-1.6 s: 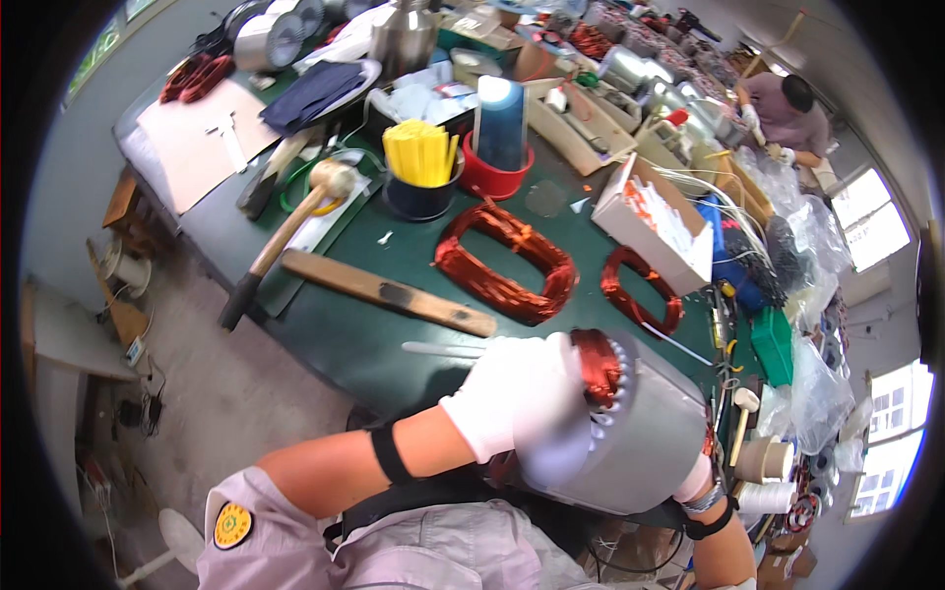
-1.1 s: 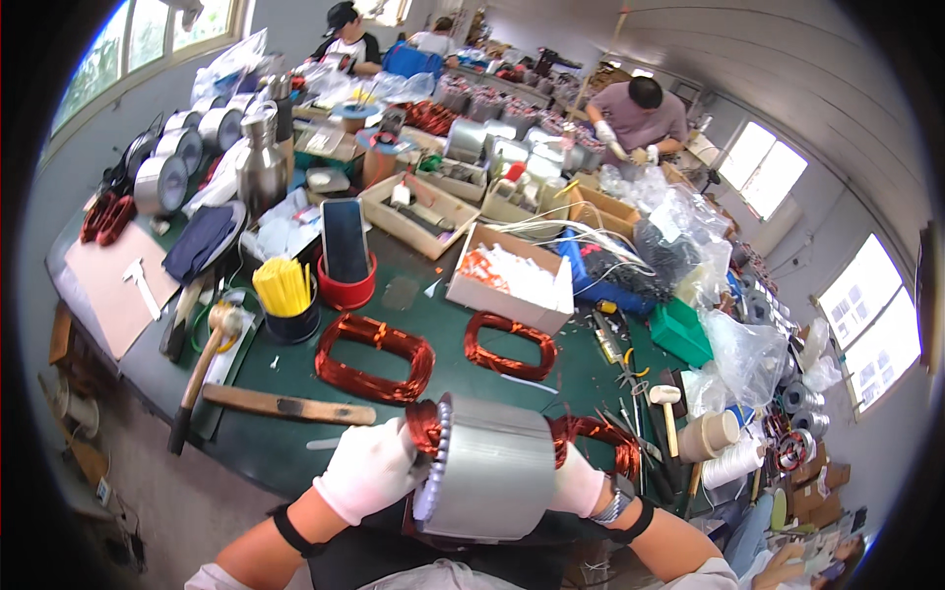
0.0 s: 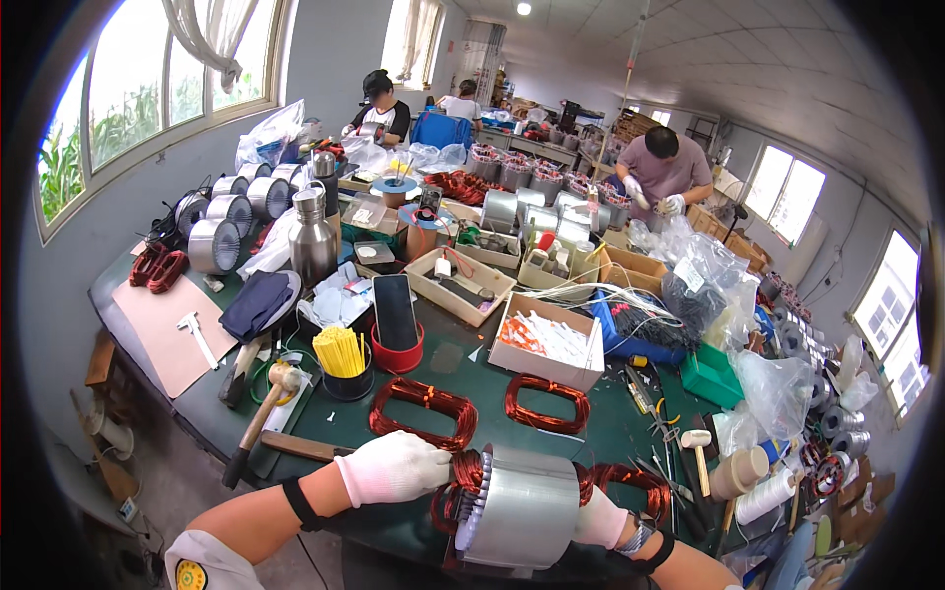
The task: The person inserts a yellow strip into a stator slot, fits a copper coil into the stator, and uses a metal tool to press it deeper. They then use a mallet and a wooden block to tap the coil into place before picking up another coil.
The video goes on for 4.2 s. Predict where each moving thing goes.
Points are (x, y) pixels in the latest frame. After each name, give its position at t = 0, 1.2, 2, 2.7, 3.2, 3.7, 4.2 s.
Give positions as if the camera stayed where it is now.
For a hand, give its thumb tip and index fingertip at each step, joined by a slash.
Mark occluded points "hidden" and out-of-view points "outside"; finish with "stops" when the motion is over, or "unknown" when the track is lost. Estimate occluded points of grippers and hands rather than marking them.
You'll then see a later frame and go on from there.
gray motor stator with copper windings: (517, 506) (486, 512) (551, 505) stops
small dark metal slot presser: (464, 292) (501, 306) (469, 473) (479, 489) (488, 490) (492, 488) (487, 478)
left hand: (437, 483)/(439, 478) (504, 318)/(503, 318) (465, 488)/(472, 454) (470, 495)/(471, 476) (470, 491)/(468, 474) (468, 494)/(471, 471) (470, 491)/(472, 481)
right hand: (540, 517)/(525, 493) (531, 524)/(541, 521) (585, 547)/(577, 533) (582, 531)/(580, 515) (597, 514)/(598, 498) (615, 499)/(615, 485) (624, 521)/(623, 508)

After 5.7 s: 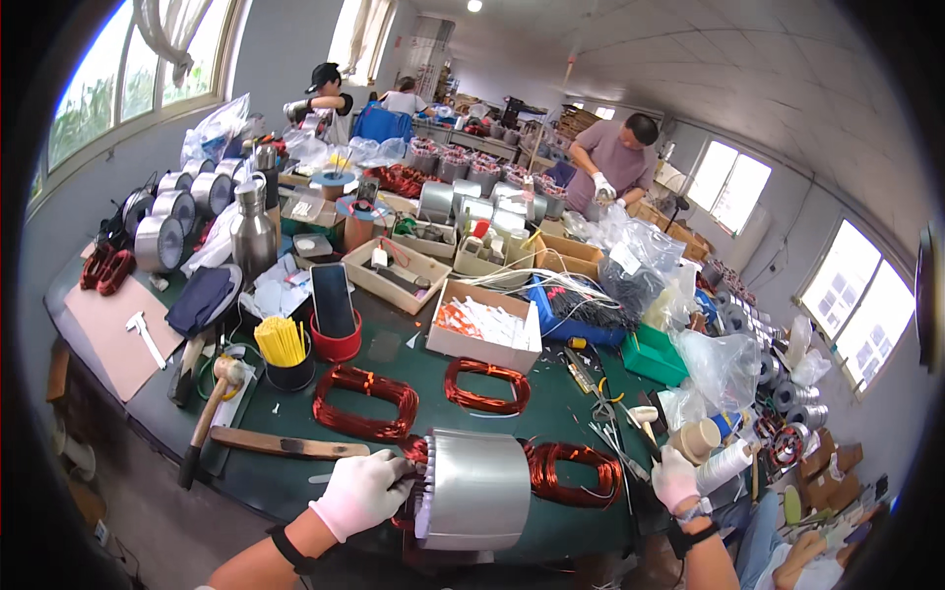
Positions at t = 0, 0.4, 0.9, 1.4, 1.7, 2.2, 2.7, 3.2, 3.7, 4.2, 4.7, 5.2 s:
gray motor stator with copper windings: (472, 490) (485, 479) (477, 481) (479, 481) (478, 482) (476, 483) (478, 484) (482, 484) (483, 485) (485, 489) (404, 498) (404, 497)
small dark metal slot presser: (409, 475) (429, 461) (449, 464) (451, 465) (443, 467) (450, 465) (441, 470) (441, 469) (431, 468) (422, 468) hidden hidden
black-handled flat blade tool: (647, 440) hidden hidden hidden hidden hidden hidden hidden hidden hidden (602, 474) (602, 474)
left hand: (411, 484)/(408, 471) (422, 478)/(420, 465) (418, 481)/(419, 474) (421, 479)/(422, 470) (419, 479)/(416, 467) (417, 480)/(418, 469) (420, 479)/(418, 452) (421, 481)/(420, 455) (425, 478)/(425, 457) (419, 475)/(418, 459) (388, 485)/(401, 468) (388, 509)/(406, 495)
right hand: (657, 465)/(662, 458) (600, 513)/(594, 490) (586, 505)/(582, 496) (572, 515)/(565, 504) (599, 509)/(599, 499) (572, 518)/(563, 505) (589, 513)/(586, 502) (573, 516)/(564, 504) (614, 508)/(611, 496) (615, 511)/(618, 500) (546, 495)/(553, 480) (478, 491)/(482, 490)

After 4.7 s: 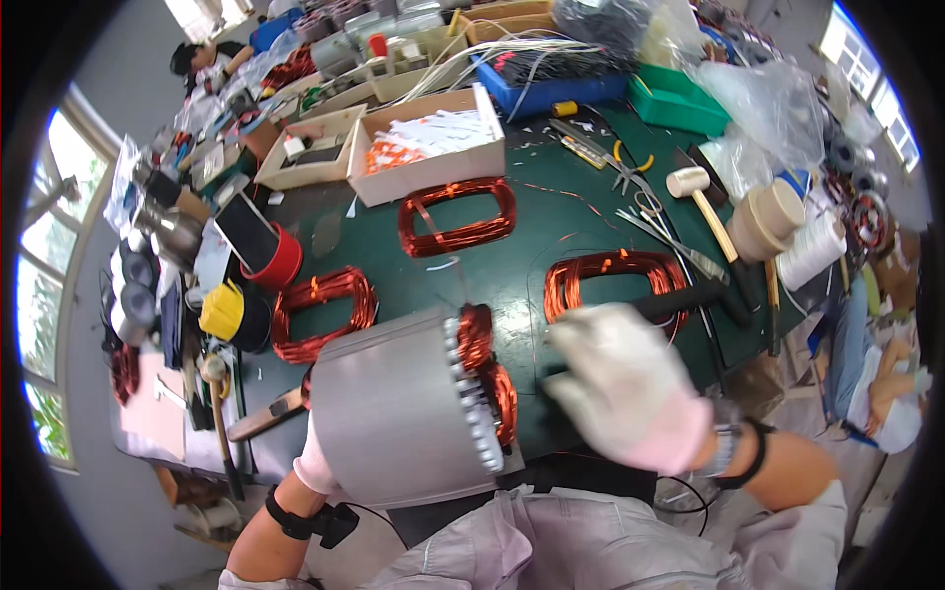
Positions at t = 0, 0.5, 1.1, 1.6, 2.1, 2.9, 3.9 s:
gray motor stator with copper windings: (406, 409) (391, 418) (389, 435) (391, 413) (507, 370) (408, 400) (388, 422)
long steel scissors: (676, 246) (676, 246) (676, 246) (676, 246) (676, 246) (676, 246) (554, 373)
left hand: (380, 404)/(391, 372) (385, 437)/(409, 402) (391, 399)/(419, 383) (383, 419)/(398, 391) (391, 384)/(396, 374) (332, 422)/(338, 401) (389, 441)/(406, 390)
right hand: (565, 368)/(571, 341) (479, 376)/(487, 370) (472, 349)/(460, 336) (479, 362)/(475, 351) (552, 378)/(535, 367) (671, 308)/(667, 301) (622, 372)/(586, 367)

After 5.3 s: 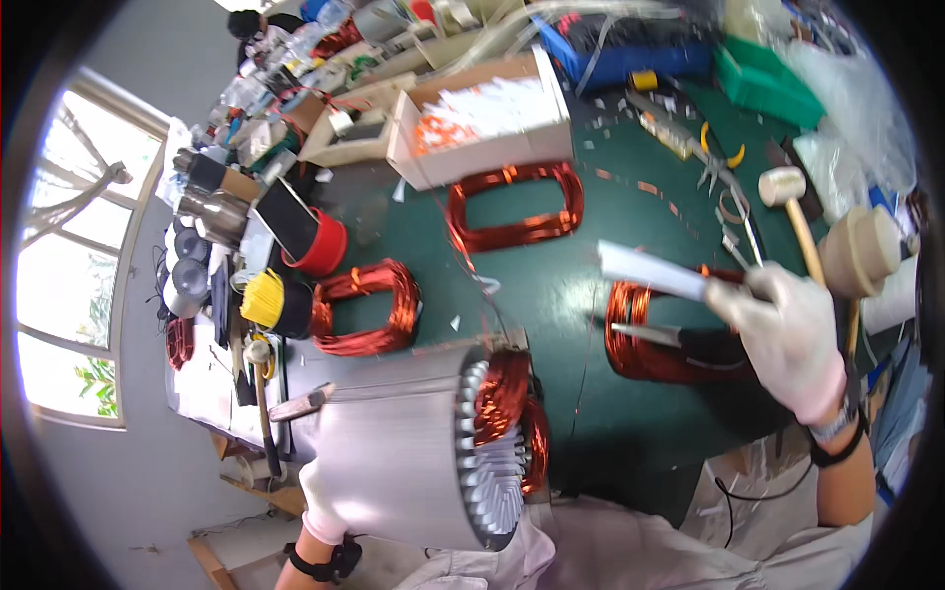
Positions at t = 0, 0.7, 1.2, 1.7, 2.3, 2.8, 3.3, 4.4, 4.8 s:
gray motor stator with copper windings: (418, 445) (435, 438) (383, 439) (370, 470) (363, 502) (388, 458) (429, 421) (391, 439) (399, 420)
long steel scissors: (679, 280) (690, 299) (609, 432) (573, 424) (490, 435) (677, 323) (599, 165) (512, 405) (666, 318)
left hand: (367, 481)/(352, 449) (399, 420)/(404, 381) (394, 414)/(398, 389) (370, 435)/(373, 414) (338, 486)/(337, 467) (355, 474)/(353, 454) (390, 455)/(383, 432) (458, 470)/(446, 442) (425, 494)/(411, 466)
right hand: (720, 309)/(699, 298) (728, 356)/(724, 305) (685, 442)/(649, 424) (648, 438)/(607, 424) (532, 458)/(523, 440) (727, 340)/(707, 324) (624, 214)/(607, 168) (528, 463)/(517, 404) (692, 399)/(694, 356)

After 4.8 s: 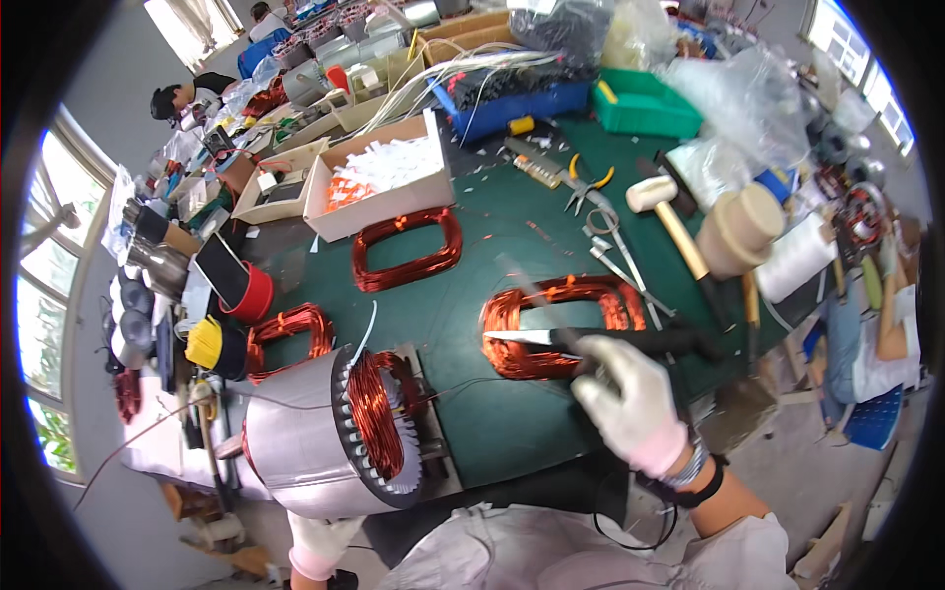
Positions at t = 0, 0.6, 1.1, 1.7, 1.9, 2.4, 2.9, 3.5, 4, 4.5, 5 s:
gray motor stator with copper windings: (332, 432) (358, 420) (376, 436) (403, 418) (415, 413) (411, 416) (416, 418) (416, 419) (421, 421) (365, 453) (357, 460)
small dark metal slot presser: hidden hidden hidden (436, 369) (446, 360) (437, 377) (448, 381) (447, 384) (404, 402) hidden hidden
long steel scissors: (554, 317) (664, 268) (644, 266) hidden hidden hidden hidden hidden hidden (656, 276) (656, 276)
thin metal rod tool: (632, 283) (632, 283) (632, 283) hidden hidden hidden hidden hidden hidden (466, 417) (476, 416)
left hand: (363, 502)/(347, 475) (371, 494)/(357, 466) (375, 521)/(351, 477) (346, 418)/(347, 397) (355, 412)/(357, 400) (353, 425)/(361, 418) (358, 428)/(361, 414) (357, 428)/(361, 415) (354, 429)/(363, 417) (364, 482)/(369, 466) (356, 491)/(361, 475)
right hand: (587, 382)/(582, 345) (714, 335)/(717, 320) (698, 329)/(715, 324) (552, 406)/(542, 386) (523, 407)/(508, 383) (528, 418)/(510, 388) (526, 433)/(507, 412) (540, 423)/(525, 402) (529, 415)/(528, 397) (488, 419)/(533, 397) (514, 412)/(555, 386)

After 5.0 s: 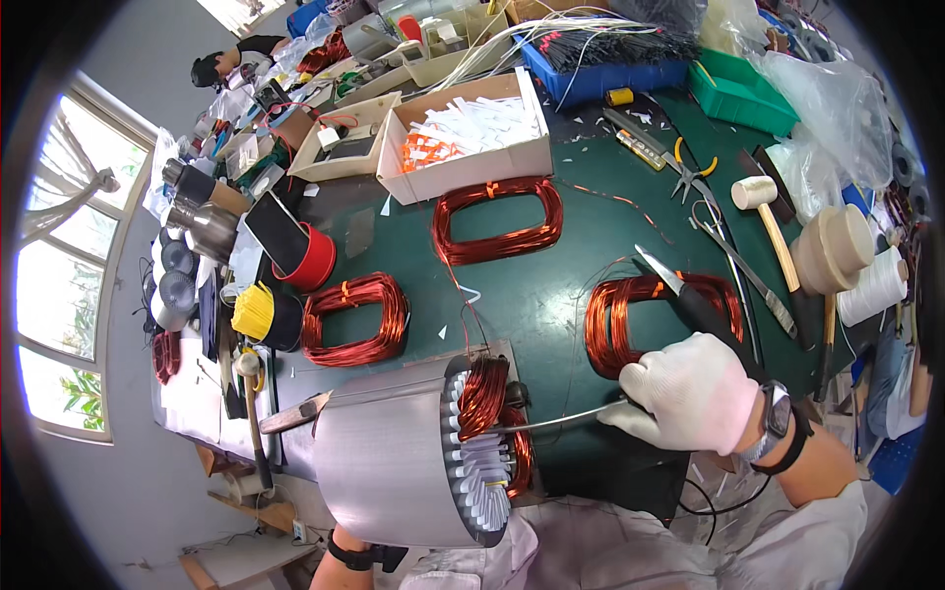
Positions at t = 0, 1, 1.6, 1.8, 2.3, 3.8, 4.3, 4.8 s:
gray motor stator with copper windings: (413, 450) (411, 451) (419, 443) (433, 447) (440, 445) stops
small dark metal slot presser: hidden hidden hidden hidden (509, 368) (331, 158) stops
thin metal rod tool: (561, 419) (585, 439) (545, 413) (579, 407) hidden hidden hidden hidden
yellow slot strip: hidden hidden hidden hidden hidden (245, 317) (352, 428) (385, 436)
left hand: (408, 479)/(414, 463) (406, 474)/(411, 458) (424, 441)/(428, 423) (417, 437)/(421, 418) (426, 422)/(431, 403) (239, 322)/(242, 326) (341, 445)/(340, 439) (369, 451)/(371, 443)
right hand: (607, 420)/(650, 394) (643, 445)/(692, 430) (594, 422)/(642, 399) (621, 413)/(668, 390) (633, 421)/(639, 403) (598, 440)/(598, 404) (612, 421)/(614, 403) (639, 418)/(639, 398)

